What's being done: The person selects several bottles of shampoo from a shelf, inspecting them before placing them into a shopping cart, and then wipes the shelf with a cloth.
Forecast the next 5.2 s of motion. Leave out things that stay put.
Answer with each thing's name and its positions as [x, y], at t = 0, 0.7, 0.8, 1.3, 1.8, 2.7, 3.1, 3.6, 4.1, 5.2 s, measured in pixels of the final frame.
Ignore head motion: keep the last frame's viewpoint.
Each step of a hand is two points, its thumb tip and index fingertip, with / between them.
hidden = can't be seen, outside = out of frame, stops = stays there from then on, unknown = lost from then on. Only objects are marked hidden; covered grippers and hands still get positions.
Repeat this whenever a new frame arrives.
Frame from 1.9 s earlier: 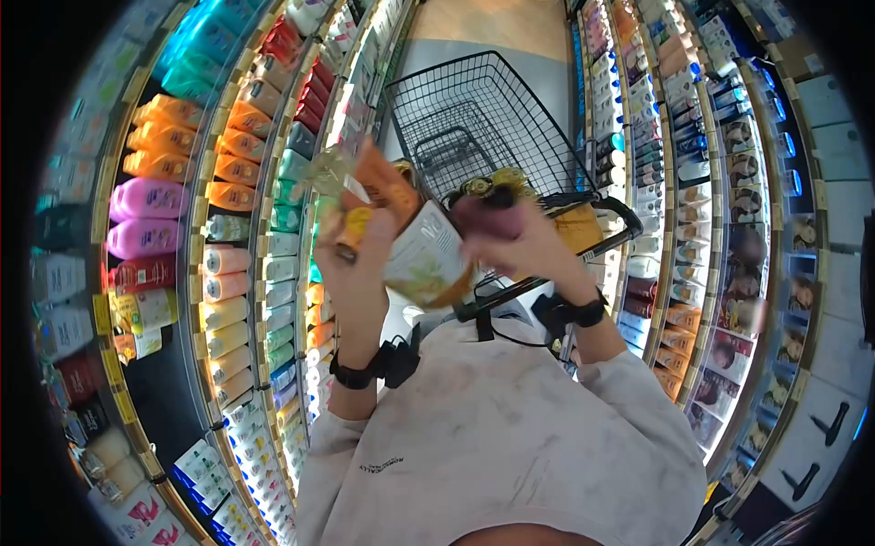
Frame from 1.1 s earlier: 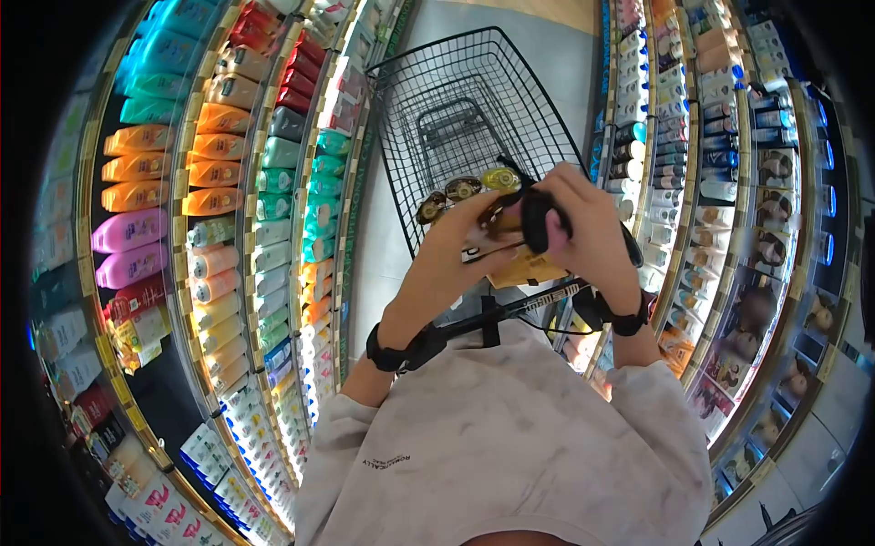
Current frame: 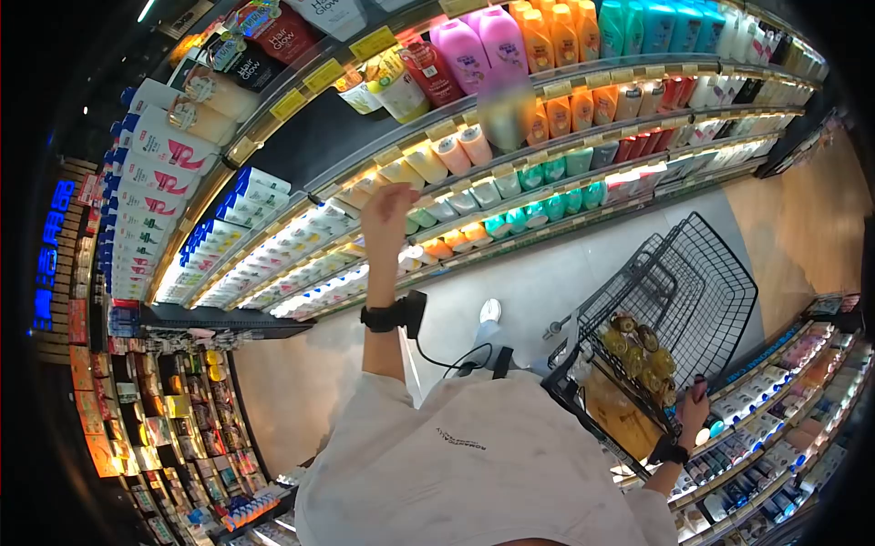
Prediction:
amber shampoo pump bottle: [358, 93] [353, 102] [345, 114] [349, 173] [446, 233] [592, 339] [391, 284] [344, 238] [315, 244] [499, 319]
pink and dark gray cloth: [699, 390] [588, 297] [559, 275] [401, 163] [451, 224] [591, 408] [444, 274] [366, 260] [305, 252] [577, 307]
left hand: [406, 191]/[409, 185] [358, 93]/[351, 88] [347, 101]/[336, 97] [360, 183]/[355, 157] [415, 257]/[385, 189] [572, 414]/[569, 299] [408, 327]/[391, 260] [323, 221]/[362, 205] [315, 234]/[345, 206] [499, 300]/[517, 257]
right hand: [690, 389]/[698, 391] [580, 285]/[596, 287] [546, 267]/[562, 266] [390, 173]/[404, 165] [496, 232]/[501, 215] [525, 390]/[565, 370] [423, 285]/[434, 253] [345, 261]/[360, 257] [294, 251]/[304, 246] [551, 300]/[546, 287]

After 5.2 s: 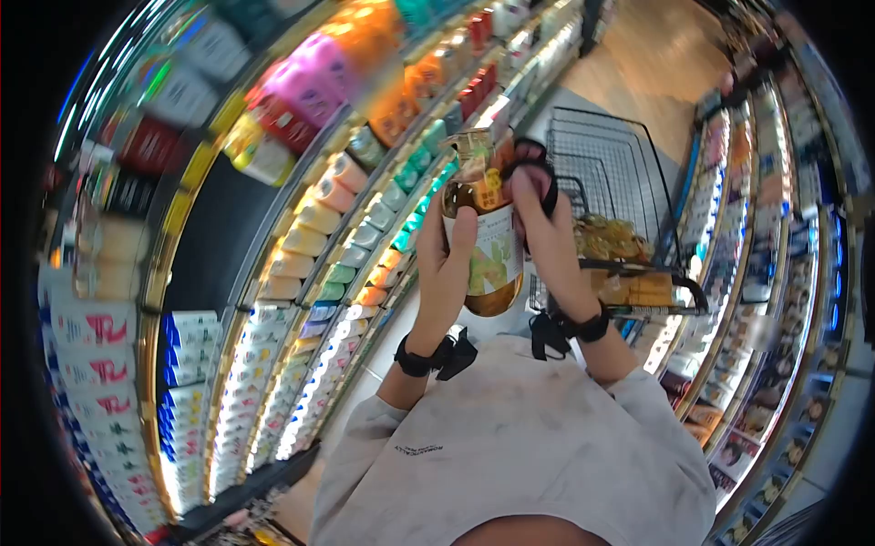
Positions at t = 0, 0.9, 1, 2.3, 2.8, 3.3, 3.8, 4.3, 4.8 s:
amber shampoo pump bottle: [484, 232] [659, 192] [655, 198] hidden hidden hidden hidden hidden hidden
yellow shampoo pump bottle: [260, 152] [260, 152] [260, 152] [258, 164] [301, 192] [372, 203] [630, 211] [656, 210] [514, 201]
pink and dark gray cloth: [533, 175] [678, 187] [673, 190] [553, 214] [332, 178] [431, 237] [660, 269] [694, 243] [569, 213]
left hand: [474, 213]/[459, 181] [587, 186]/[583, 175] [566, 181]/[562, 174] [261, 171]/[236, 169] [284, 222]/[251, 192] [337, 218]/[315, 184] [650, 191]/[646, 182] [678, 231]/[668, 196] [485, 196]/[484, 169]
right hand: [512, 181]/[498, 185] [670, 193]/[683, 185] [668, 197]/[679, 191] [547, 196]/[562, 196] [321, 189]/[326, 163] [419, 228]/[416, 218] [651, 269]/[636, 253] [676, 230]/[703, 209] [530, 217]/[535, 196]

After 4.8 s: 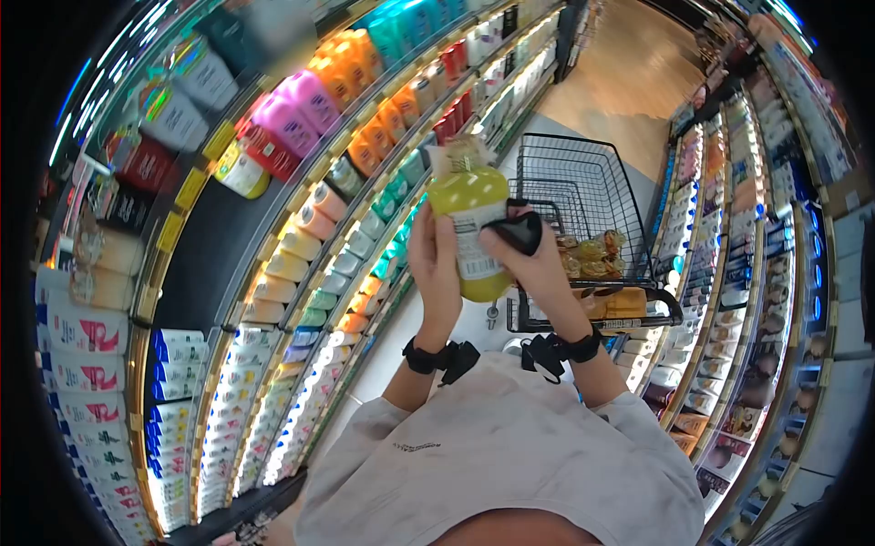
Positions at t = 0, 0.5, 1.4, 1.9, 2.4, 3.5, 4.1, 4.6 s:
yellow shampoo pump bottle: [472, 222] [340, 256] [593, 222] [626, 196] [606, 223] hidden hidden hidden
yellow shampoo pump bottle: [241, 171] [241, 171] [241, 171] [241, 171] [241, 171] [231, 192] [285, 222] [403, 194]
pink and dark gray cloth: [518, 229] [409, 282] [619, 219] [640, 195] [620, 217] [489, 216] [296, 224] [409, 256]
left hand: [440, 218]/[441, 194] [333, 258]/[348, 238] [591, 252]/[575, 216] [520, 223]/[508, 207] [416, 223]/[407, 217] [243, 186]/[220, 188] [282, 248]/[257, 213] [258, 239]/[242, 161]
right hand: [481, 235]/[488, 216] [390, 272]/[397, 287] [606, 224]/[607, 205] [640, 202]/[643, 188] [616, 223]/[619, 216] [478, 216]/[486, 192] [275, 246]/[284, 187] [382, 245]/[397, 224]

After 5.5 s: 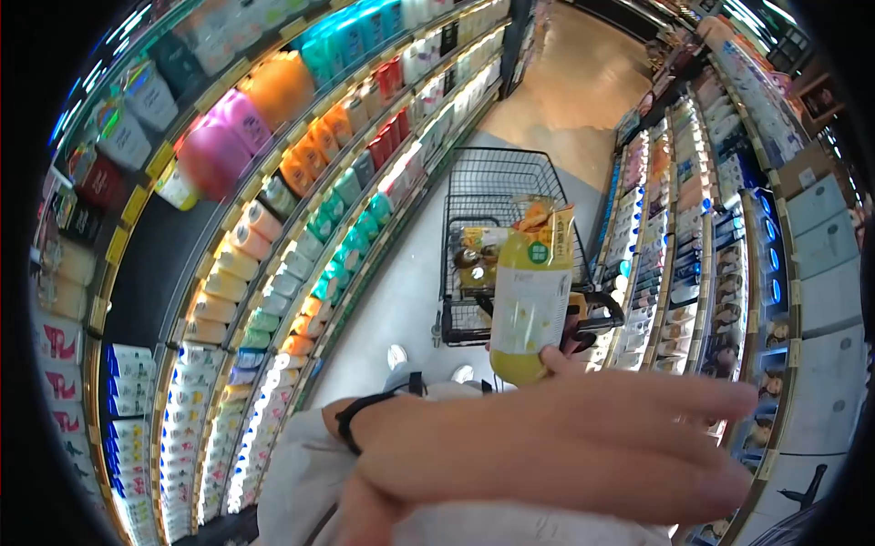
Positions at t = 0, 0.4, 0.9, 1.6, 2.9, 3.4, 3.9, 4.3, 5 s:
yellow shampoo pump bottle: [529, 298] [542, 287] [483, 199] [307, 190] [490, 182] [574, 193] [566, 208] [554, 200] [533, 237]
pink and dark gray cloth: [570, 325] [576, 330] [514, 284] [380, 222] [551, 223] [598, 212] [597, 208] [562, 196] [567, 225]
left hand: outside/[738, 444] outside/[747, 360] [512, 285]/[456, 156] [345, 204]/[289, 154] [500, 217]/[467, 143] [623, 214]/[571, 157] [581, 237]/[562, 192] [445, 228]/[422, 215] [226, 243]/[227, 243]
right hand: [537, 349]/[529, 319] [556, 330]/[554, 299] [463, 292]/[512, 233] [353, 213]/[350, 210] [510, 235]/[513, 166] [595, 194]/[589, 230] [591, 215]/[596, 191] [560, 203]/[567, 190] [556, 223]/[563, 220]

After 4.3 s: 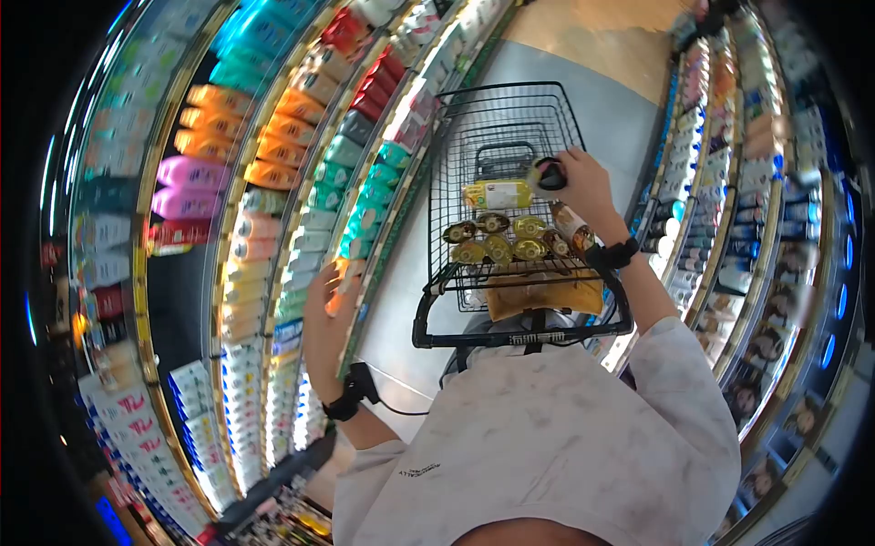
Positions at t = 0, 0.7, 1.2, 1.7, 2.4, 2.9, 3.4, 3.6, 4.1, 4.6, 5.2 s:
yellow shampoo pump bottle: [541, 179] [539, 206] stops
yellow shampoo pump bottle: [168, 251] [168, 251] [179, 241] [169, 301] [220, 360] [353, 356] [340, 406] [309, 391] [278, 391] [258, 413] [378, 370]
pink and dark gray cloth: [552, 173] [581, 188] [481, 265] [362, 263] [311, 327] [411, 367] [395, 421] [391, 377] [313, 392] [268, 415] [390, 382]
left hand: [356, 286]/[337, 267] [210, 304]/[213, 300] [170, 239]/[166, 239] [174, 294]/[166, 297] [244, 378]/[198, 350] [353, 444]/[284, 406] [301, 418]/[284, 369] [350, 426]/[275, 367] [272, 422]/[239, 388] [259, 442]/[229, 415] [371, 405]/[358, 364]
right hand: [549, 184]/[559, 165] [566, 189]/[578, 179] [462, 245]/[513, 231] [353, 240]/[359, 231] [295, 302]/[298, 313] [387, 336]/[386, 341] [387, 459]/[357, 414] [367, 412]/[351, 357] [286, 387]/[290, 355] [256, 416]/[252, 379] [386, 383]/[377, 363]

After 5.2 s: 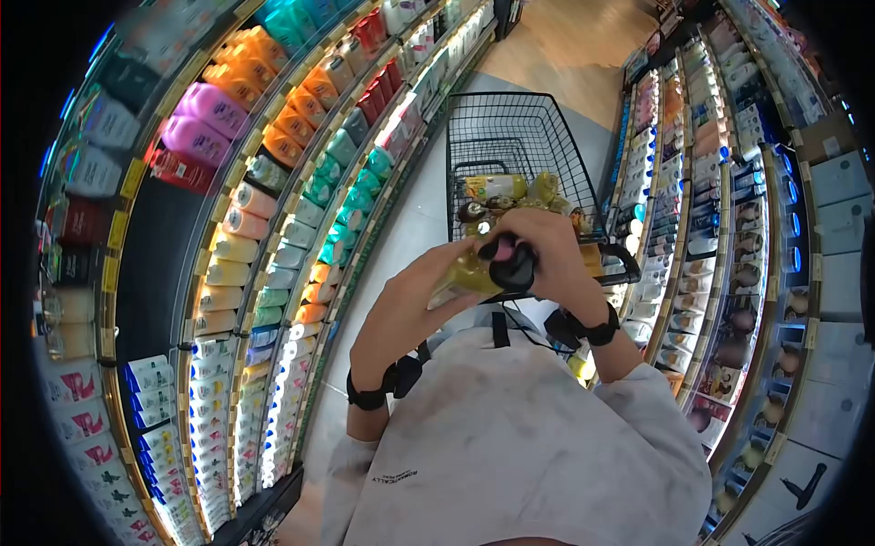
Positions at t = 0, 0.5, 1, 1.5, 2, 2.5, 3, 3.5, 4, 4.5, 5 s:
yellow shampoo pump bottle: [472, 270] [580, 148] [549, 182] [551, 192] hidden hidden hidden hidden hidden hidden hidden
pink and dark gray cloth: [509, 259] [595, 134] [560, 162] [582, 174] [398, 452] [390, 499] [401, 474] [407, 407] [375, 388] [326, 442] [299, 482]
left hand: [477, 302]/[468, 246] [429, 286]/[404, 266] [423, 332]/[400, 331] [413, 349]/[395, 330] [419, 470]/[386, 446] [389, 510]/[376, 511] [402, 481]/[390, 466] [352, 415]/[345, 406] [330, 413]/[329, 406] [323, 443]/[310, 430] [277, 480]/[272, 473]
right hand: [498, 267]/[501, 233] [590, 142]/[598, 125] [554, 171]/[563, 158] [577, 161]/[577, 157] [372, 440]/[371, 435] [385, 488]/[366, 478] [404, 475]/[401, 463] [453, 365]/[439, 356] [410, 324]/[408, 314] [311, 423]/[307, 419] [295, 485]/[294, 469]

